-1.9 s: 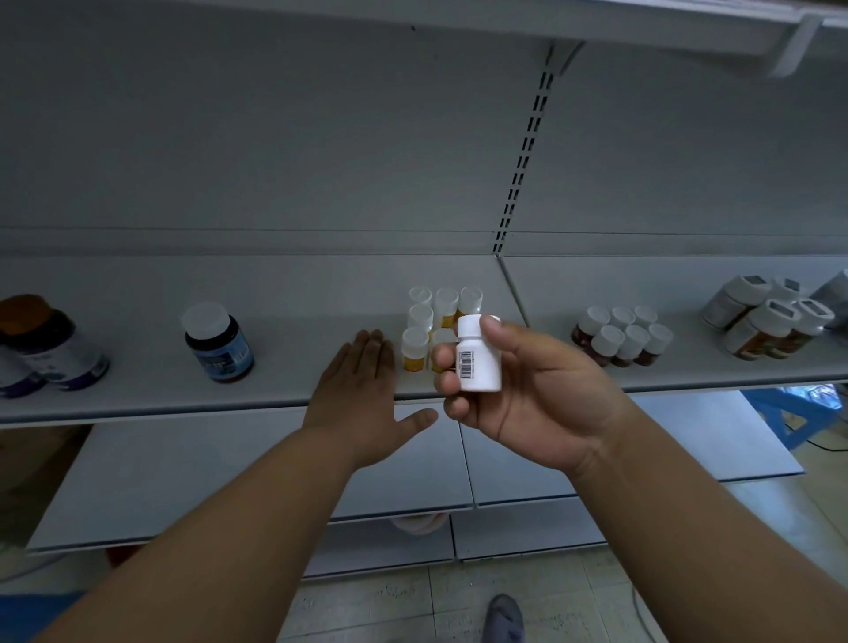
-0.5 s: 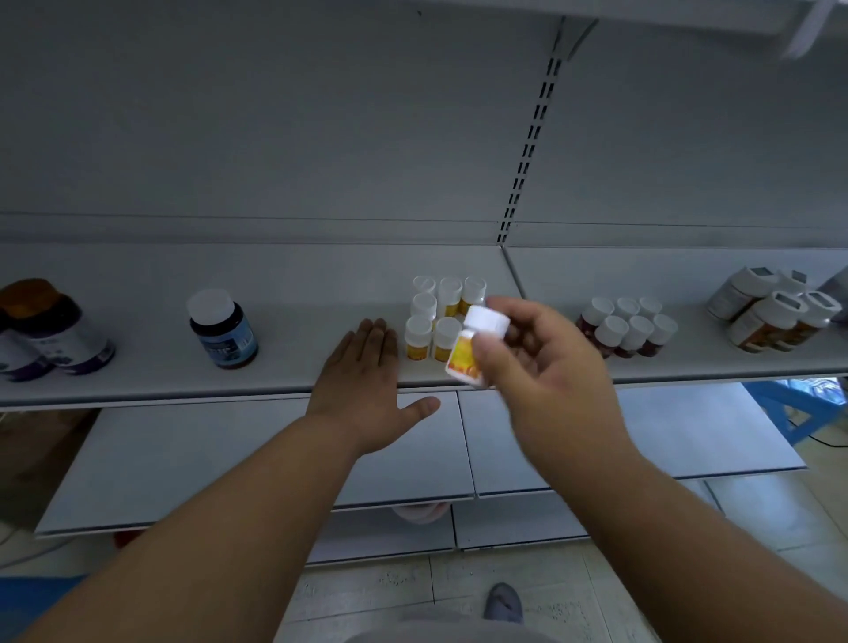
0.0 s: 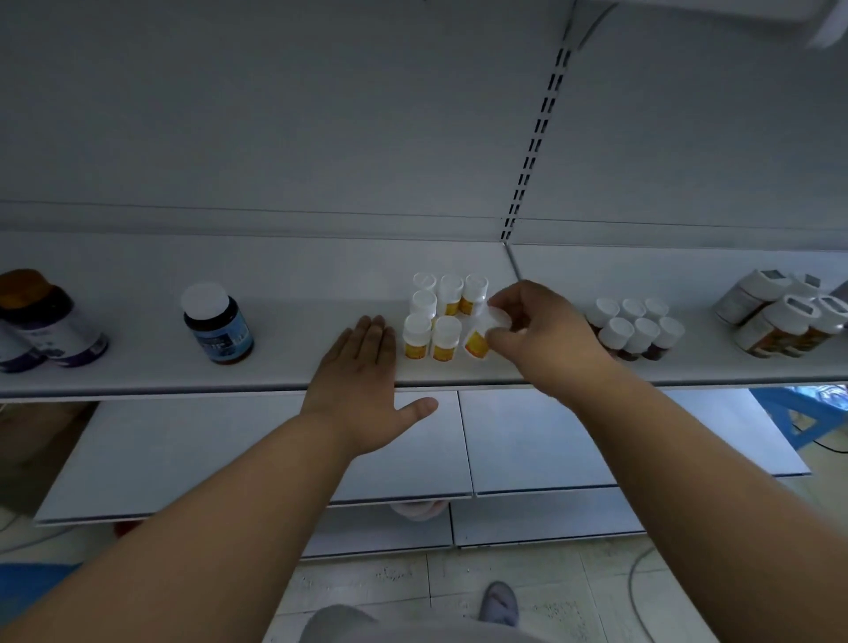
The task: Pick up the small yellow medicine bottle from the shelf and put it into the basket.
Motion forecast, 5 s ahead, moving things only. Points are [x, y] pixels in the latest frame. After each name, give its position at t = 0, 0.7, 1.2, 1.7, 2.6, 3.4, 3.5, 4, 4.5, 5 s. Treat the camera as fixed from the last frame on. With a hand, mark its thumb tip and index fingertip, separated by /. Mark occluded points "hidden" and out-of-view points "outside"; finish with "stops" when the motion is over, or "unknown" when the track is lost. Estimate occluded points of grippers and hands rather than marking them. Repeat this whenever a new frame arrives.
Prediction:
small white bottle with yellow label: [423, 305] [423, 305] [424, 296] [468, 301] [493, 318] [498, 332] [493, 333] [493, 330] [493, 352] [508, 300]
right hand: [488, 333]/[490, 310] [453, 303]/[436, 278] [432, 297]/[410, 279] [480, 287]/[442, 284] [488, 283]/[447, 302] [486, 299]/[464, 309] [491, 305]/[460, 312] [470, 347]/[484, 307] [490, 313]/[466, 340] [511, 283]/[510, 266]

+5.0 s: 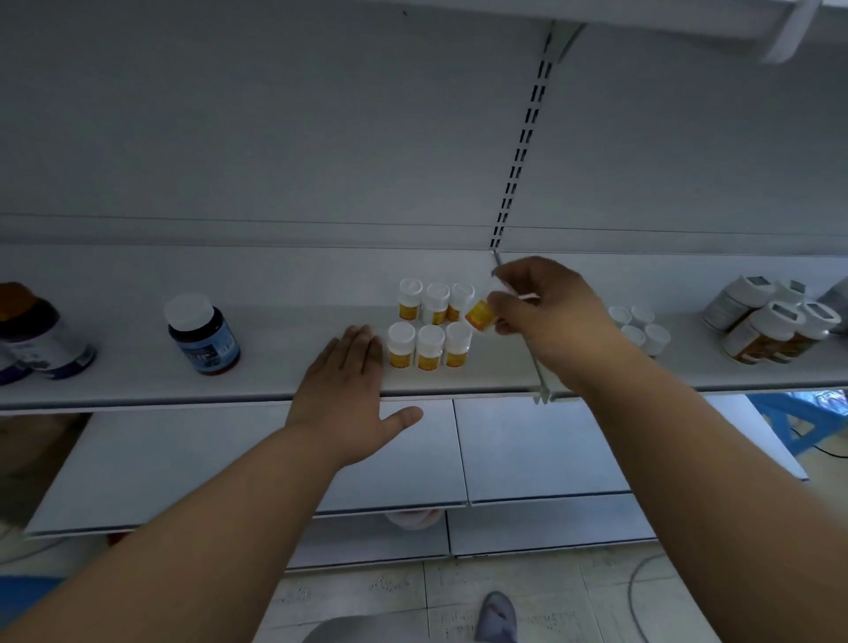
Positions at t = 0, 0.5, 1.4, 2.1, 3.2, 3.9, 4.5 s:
small white bottle with yellow label: [486, 309] [404, 307] [395, 315] stops
small white bottle with yellow label: [460, 301] [458, 299] [457, 297] [474, 287] [464, 316] [450, 305] [467, 349]
right hand: [492, 292]/[492, 275] [407, 307]/[399, 286] [452, 299]/[450, 277] [486, 272]/[465, 251] [469, 281]/[428, 305] [444, 315]/[444, 285] [460, 321]/[429, 351]

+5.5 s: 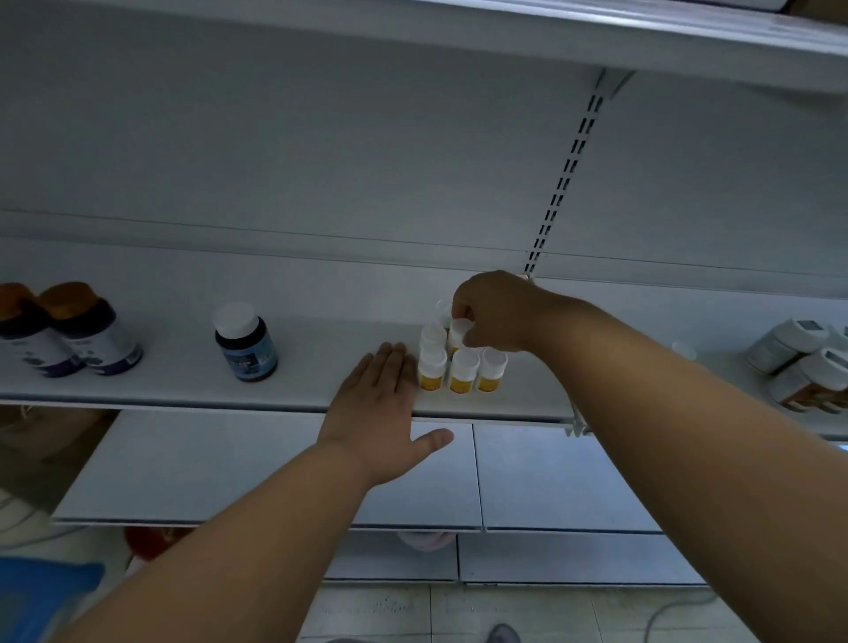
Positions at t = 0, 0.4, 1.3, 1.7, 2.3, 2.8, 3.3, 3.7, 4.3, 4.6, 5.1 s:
small white bottle with yellow label: [472, 318] [471, 315] [506, 310] [518, 325] [499, 334] [501, 335] [520, 372] [520, 336] [496, 326] [488, 337] [488, 336]
right hand: [472, 333]/[467, 318] [481, 321]/[466, 299] [517, 283]/[493, 291] [514, 291]/[475, 309] [506, 305]/[450, 315] [480, 336]/[487, 306] [484, 365]/[508, 323] [519, 313]/[519, 309] [489, 326]/[487, 305] [484, 326]/[478, 318] [440, 313]/[431, 302]

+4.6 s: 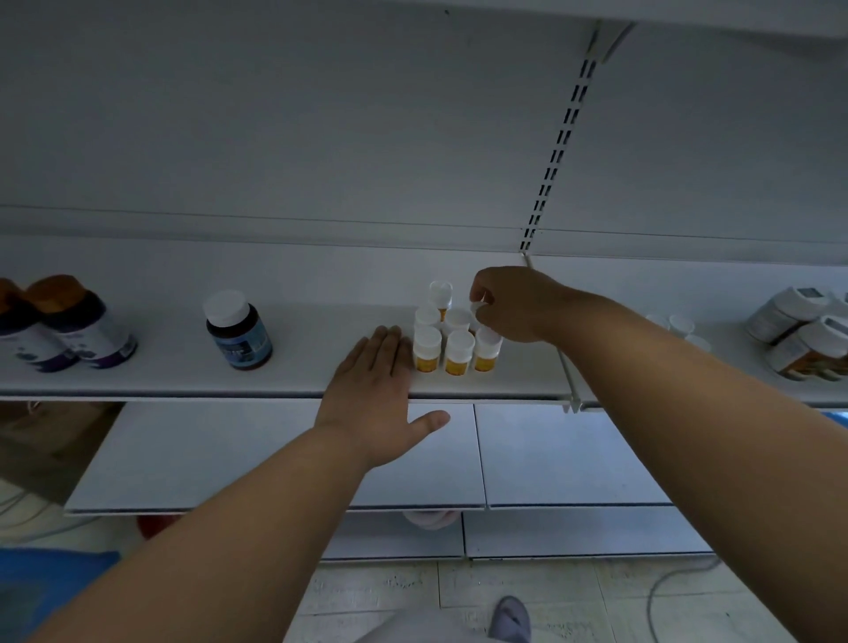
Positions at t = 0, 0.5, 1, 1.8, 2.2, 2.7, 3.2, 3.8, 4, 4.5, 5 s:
small white bottle with yellow label: [440, 297] [439, 292] [460, 296] [515, 343] [497, 355] [501, 358] [485, 376] [449, 271] [438, 267] [431, 298] [423, 301]
right hand: [479, 306]/[473, 298] [434, 294]/[425, 283] [465, 265]/[445, 269] [499, 309]/[466, 317] [498, 318]/[447, 326] [495, 350]/[486, 319] [456, 390]/[496, 355] [457, 248]/[449, 252] [436, 265]/[430, 244] [435, 302]/[421, 286] [484, 355]/[482, 316]

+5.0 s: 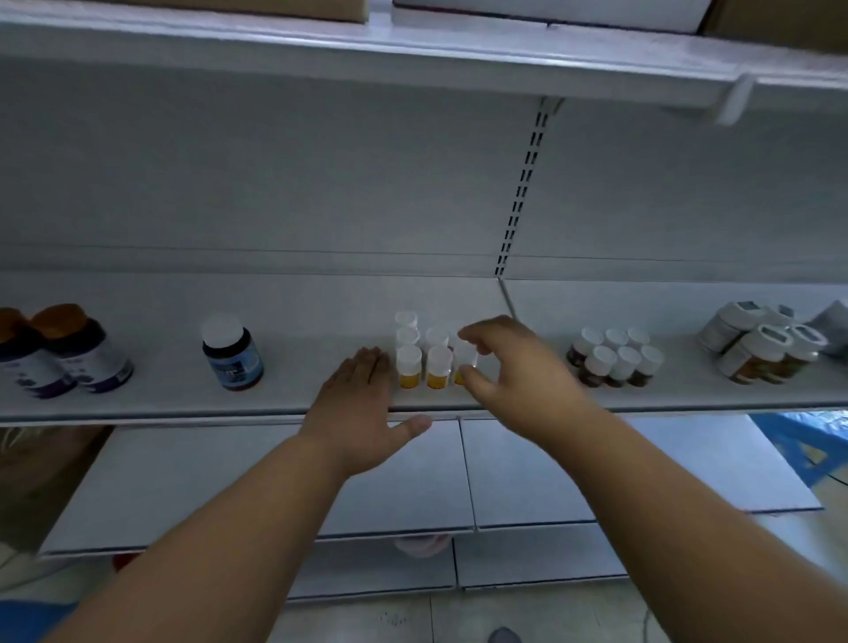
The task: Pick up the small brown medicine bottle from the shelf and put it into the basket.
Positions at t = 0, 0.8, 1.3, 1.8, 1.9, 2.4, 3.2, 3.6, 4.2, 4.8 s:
small white bottle with brown label: [596, 366] [596, 366] [597, 362] [724, 356] [771, 367] [806, 387] [771, 380] [777, 391] [641, 344] [603, 365]
small white bottle with brown label: [621, 366] [621, 366] [621, 366] [621, 366] [621, 366] [621, 366] [621, 366] [621, 366] [621, 366] [655, 359]
left hand: [431, 412]/[389, 351] [625, 417]/[572, 385] [617, 421]/[559, 362] [609, 426]/[562, 360] [613, 427]/[563, 359] [620, 430]/[562, 361] [611, 429]/[565, 359] stops
right hand: [462, 366]/[459, 332] [636, 379]/[634, 348] [597, 361]/[600, 343] [763, 327]/[688, 332] [793, 327]/[728, 344] [822, 343]/[754, 366] [785, 360]/[743, 355] [769, 402]/[796, 363] [653, 340]/[632, 314] [615, 377]/[618, 353]

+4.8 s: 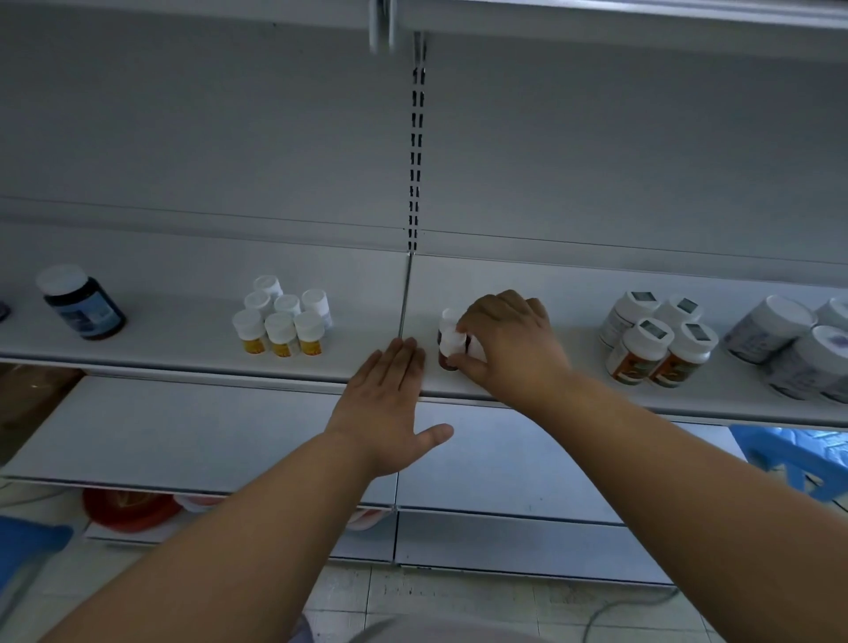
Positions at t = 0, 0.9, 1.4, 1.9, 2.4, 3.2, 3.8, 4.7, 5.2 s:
small white bottle with brown label: [494, 344] [512, 327] [557, 343] [544, 353] [533, 354] [512, 373] [457, 355] outside outside
left hand: [451, 417]/[419, 339] [449, 420]/[419, 340] [452, 423]/[421, 340] [452, 423]/[422, 340] [454, 418]/[421, 337] [452, 417]/[420, 337] [435, 413]/[405, 347] outside outside
right hand: [458, 360]/[469, 336] [522, 307]/[508, 291] [555, 293]/[494, 312] [534, 315]/[486, 332] [530, 329]/[480, 326] [492, 380]/[502, 345] [460, 343]/[464, 331] outside outside

